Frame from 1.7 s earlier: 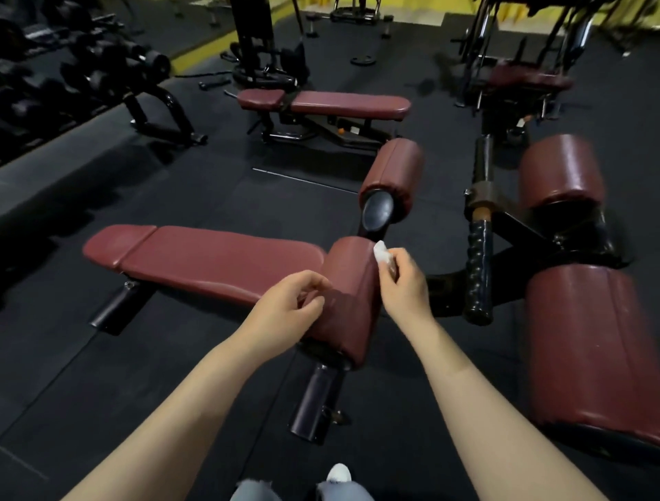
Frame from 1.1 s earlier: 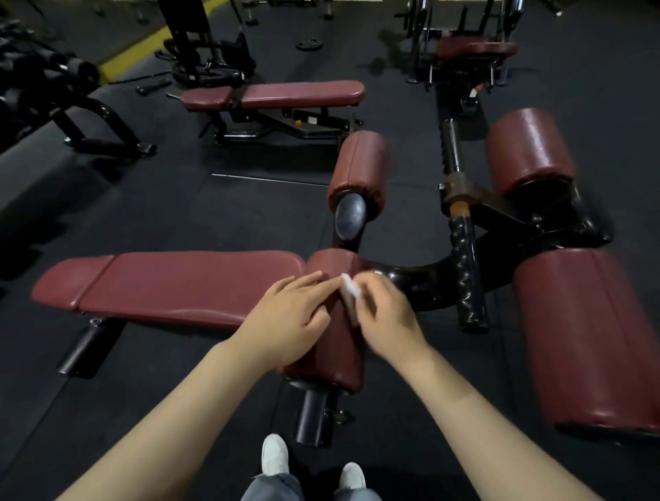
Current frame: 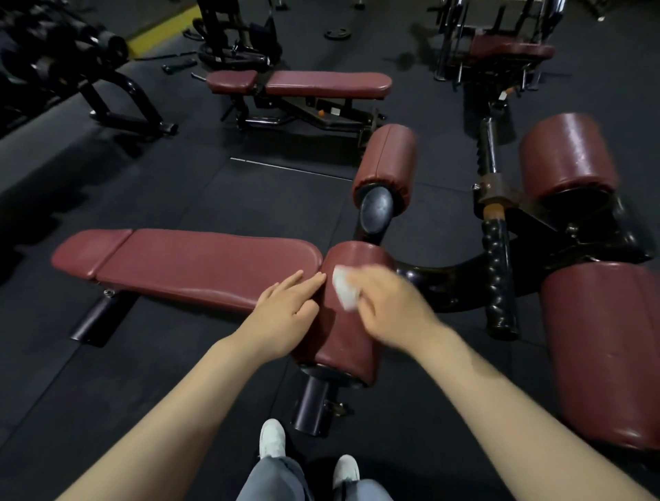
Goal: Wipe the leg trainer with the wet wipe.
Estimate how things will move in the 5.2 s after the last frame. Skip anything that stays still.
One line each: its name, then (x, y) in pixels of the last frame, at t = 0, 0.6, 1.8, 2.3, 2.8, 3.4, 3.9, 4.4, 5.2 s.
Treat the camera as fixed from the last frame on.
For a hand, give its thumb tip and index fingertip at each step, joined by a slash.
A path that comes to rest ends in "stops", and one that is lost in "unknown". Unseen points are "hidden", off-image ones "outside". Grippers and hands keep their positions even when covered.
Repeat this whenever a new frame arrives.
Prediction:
white wet wipe: (345, 286) (345, 276) (359, 243) (327, 299) (313, 340) (335, 288) (353, 257) (348, 262) (346, 359)
left hand: (306, 302)/(325, 273) (300, 308)/(321, 279) (301, 307)/(329, 301) (300, 310)/(324, 299) (292, 304)/(312, 289) (299, 304)/(330, 300) (299, 310)/(328, 300) (295, 319)/(310, 297) (294, 311)/(312, 294)
right hand: (367, 294)/(352, 283) (366, 287)/(350, 279) (375, 257)/(363, 248) (353, 308)/(332, 296) (338, 344)/(319, 339) (360, 298)/(337, 284) (372, 267)/(357, 254) (365, 271)/(353, 263) (359, 380)/(345, 366)

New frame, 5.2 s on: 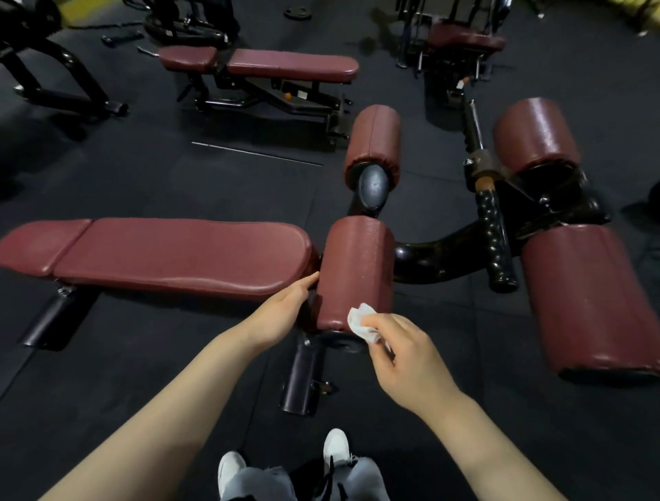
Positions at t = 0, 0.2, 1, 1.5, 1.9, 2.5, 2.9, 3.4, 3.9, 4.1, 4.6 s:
white wet wipe: (363, 322) (328, 360) (187, 271) (240, 185) (306, 148) (364, 151) (369, 137) (376, 98) (385, 94) (378, 125) (384, 113)
left hand: (305, 284)/(319, 268) (288, 299)/(307, 279) (170, 266)/(175, 277) (222, 178)/(234, 170) (291, 150)/(294, 145) (321, 136)/(337, 132) (338, 142)/(363, 128) (348, 128)/(366, 107) (350, 138)/(372, 106) (342, 144)/(364, 110) (338, 148)/(358, 118)
right hand: (376, 341)/(363, 329) (344, 375)/(330, 362) (193, 271)/(184, 260) (248, 188)/(245, 189) (307, 154)/(300, 150) (366, 152)/(362, 160) (367, 136)/(371, 146) (378, 97)/(378, 109) (389, 91)/(388, 103) (379, 124)/(379, 129) (387, 116)/(386, 119)

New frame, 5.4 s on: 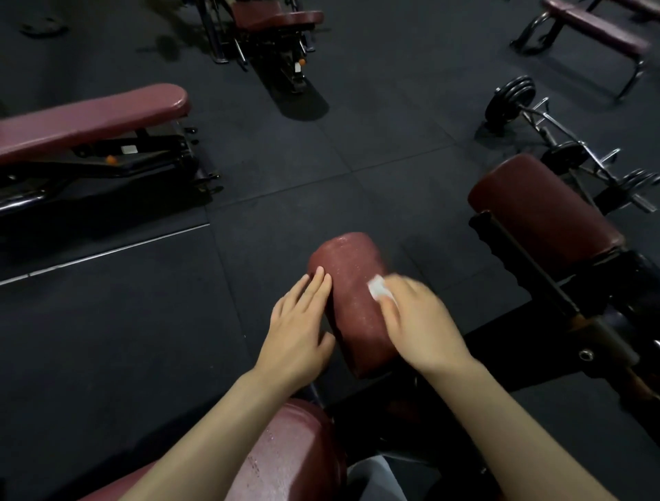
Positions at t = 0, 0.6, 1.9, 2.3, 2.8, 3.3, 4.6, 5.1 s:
white wet wipe: (378, 288) (368, 270) (375, 289) (351, 224) (355, 230) (344, 218) (348, 229) (394, 310)
left hand: (325, 330)/(326, 269) (312, 318)/(311, 263) (323, 340)/(320, 287) (318, 322)/(314, 268) (328, 343)/(328, 277) (313, 330)/(309, 275) (320, 328)/(323, 266) (321, 333)/(323, 271)
right hand: (383, 288)/(377, 288) (373, 273)/(369, 273) (382, 291)/(374, 286) (359, 222)/(359, 232) (363, 232)/(364, 237) (352, 217)/(353, 225) (352, 229)/(357, 235) (400, 315)/(398, 314)

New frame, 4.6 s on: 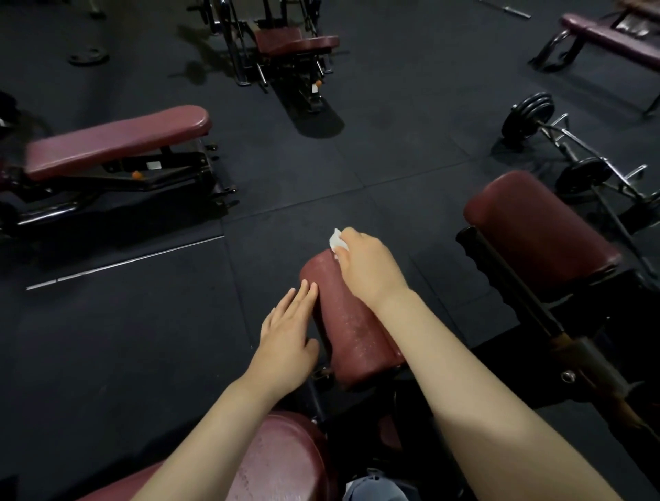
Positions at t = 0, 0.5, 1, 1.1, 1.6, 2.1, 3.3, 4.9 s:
white wet wipe: (337, 242) (377, 324) (387, 441) (366, 483) outside outside (268, 436) hidden
left hand: (306, 339)/(311, 278) (306, 343)/(311, 282) (294, 419)/(304, 357) (298, 447)/(312, 393) outside outside outside outside
right hand: (341, 242)/(346, 248) (382, 329)/(381, 327) (381, 434)/(397, 470) (369, 483)/outside outside outside (272, 453)/(273, 425) unknown

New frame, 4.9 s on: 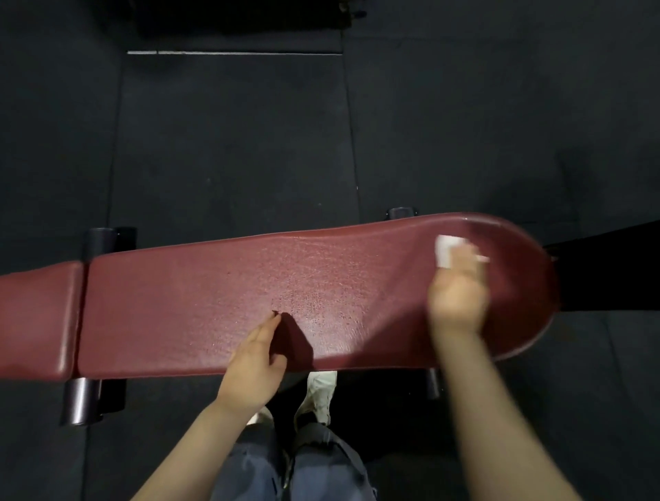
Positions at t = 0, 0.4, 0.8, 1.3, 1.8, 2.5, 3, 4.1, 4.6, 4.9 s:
white wet wipe: hidden (432, 266) (253, 325) (367, 293) (507, 322) (424, 325) (441, 338) (462, 360) (540, 348) (538, 262)
left hand: (276, 357)/(278, 314) (258, 367)/(260, 325) (259, 380)/(265, 337) (291, 402)/(280, 356) (292, 407)/(279, 358) (275, 412)/(263, 368) (280, 432)/(267, 387) (336, 428)/(326, 380) (372, 417)/(366, 368) (387, 401)/(386, 350)

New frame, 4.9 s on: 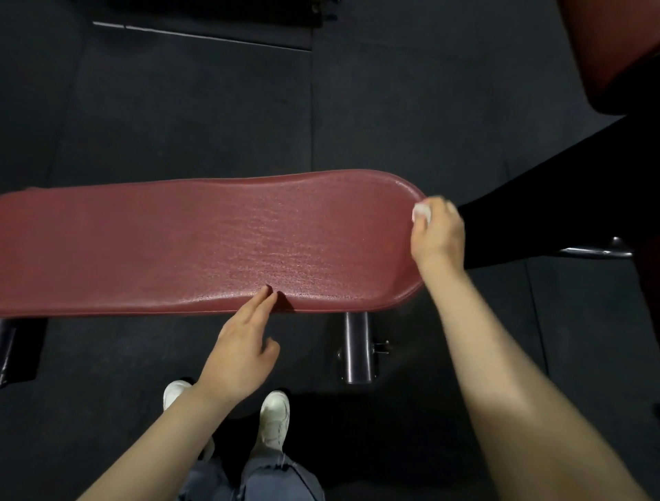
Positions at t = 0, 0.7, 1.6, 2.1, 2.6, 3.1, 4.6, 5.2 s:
white wet wipe: (422, 213) (385, 161) (342, 266) (307, 296) (313, 298) (305, 260) (255, 221) (221, 223)
left hand: (267, 339)/(273, 289) (255, 354)/(261, 303) (255, 354)/(264, 303) (257, 352)/(264, 302) (261, 353)/(265, 301) (239, 343)/(239, 294) (133, 344)/(135, 298) (127, 344)/(132, 294)
right hand: (426, 211)/(422, 211) (396, 163)/(391, 162) (352, 275)/(349, 269) (325, 301)/(315, 303) (318, 316)/(322, 311) (309, 270)/(310, 267) (260, 217)/(263, 207) (225, 222)/(228, 210)

